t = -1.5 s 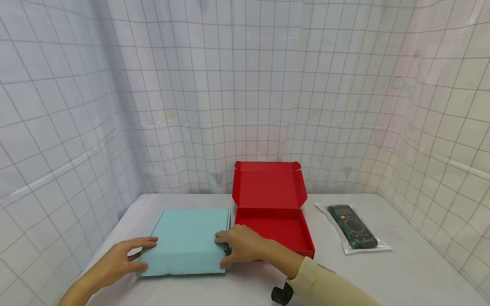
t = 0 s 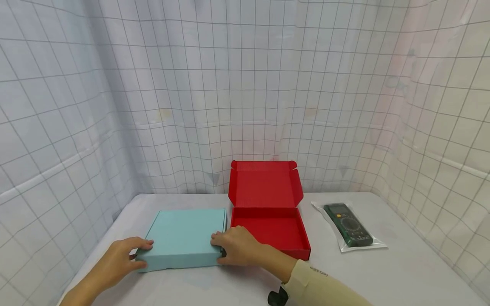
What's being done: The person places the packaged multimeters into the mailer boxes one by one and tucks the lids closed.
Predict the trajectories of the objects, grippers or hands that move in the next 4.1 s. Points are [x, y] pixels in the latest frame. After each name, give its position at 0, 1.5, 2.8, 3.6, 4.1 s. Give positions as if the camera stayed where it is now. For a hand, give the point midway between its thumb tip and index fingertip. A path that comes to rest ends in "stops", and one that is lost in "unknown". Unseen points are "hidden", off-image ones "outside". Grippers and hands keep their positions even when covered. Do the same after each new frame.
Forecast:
light blue mailer box: [185, 238] [173, 223] [165, 215] stops
left hand: [144, 258] [135, 238] [130, 224] [150, 208] [166, 197]
right hand: [205, 252] [192, 233] [182, 224] [200, 206] [214, 197]

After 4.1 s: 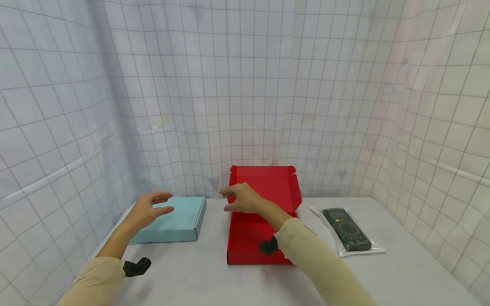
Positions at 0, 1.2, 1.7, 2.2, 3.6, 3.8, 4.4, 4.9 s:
green multimeter in plastic bag: [347, 229] [347, 229] [347, 229] [347, 229] [346, 227] [345, 228] [350, 228] [348, 219]
left hand: [167, 201] [204, 206] [211, 216] [220, 229] [224, 237] stops
right hand: [214, 200] [258, 191] [276, 186] [299, 185] [335, 224] [336, 225] [340, 225] [338, 218]

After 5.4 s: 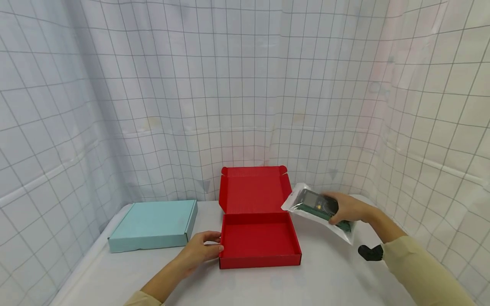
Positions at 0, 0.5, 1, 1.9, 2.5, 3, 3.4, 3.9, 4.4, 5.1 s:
green multimeter in plastic bag: [323, 211] [304, 212] [288, 222] [273, 231] [259, 236] stops
left hand: [215, 240] [215, 240] [215, 240] [216, 240] [216, 240] [216, 240] [216, 239] [215, 240] [214, 235] [207, 205]
right hand: [315, 208] [295, 212] [279, 222] [264, 229] [248, 235] [248, 238] [253, 239] [254, 237] [258, 223] [271, 200]

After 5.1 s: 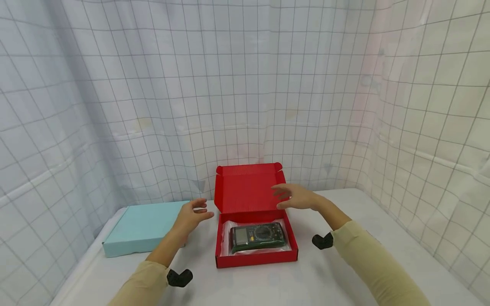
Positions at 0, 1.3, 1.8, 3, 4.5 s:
left hand: [203, 205] [214, 194] [216, 197] [216, 201] [214, 216]
right hand: [267, 198] [271, 187] [271, 190] [272, 194] [276, 210]

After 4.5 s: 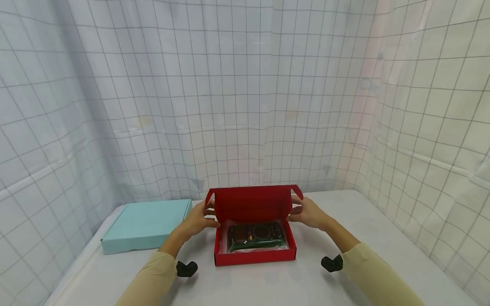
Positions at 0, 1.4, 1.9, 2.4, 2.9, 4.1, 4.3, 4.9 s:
red mailer box: [253, 221] [254, 230] [254, 230] [254, 231] [255, 234] [255, 237] stops
left hand: [213, 215] [210, 212] [210, 213] [210, 216] [210, 221] [212, 228] stops
right hand: [275, 210] [282, 212] [281, 214] [282, 219] [281, 221] [279, 231] [278, 232] [276, 235]

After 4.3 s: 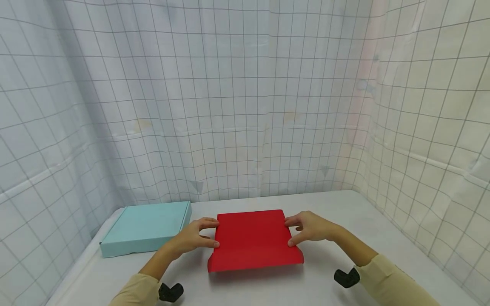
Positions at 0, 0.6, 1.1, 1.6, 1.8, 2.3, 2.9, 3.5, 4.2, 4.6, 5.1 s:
left hand: [212, 232] [212, 234] [212, 234] [208, 239] [205, 246] [207, 264] [207, 264] [208, 264] [207, 266] [211, 251] [218, 250]

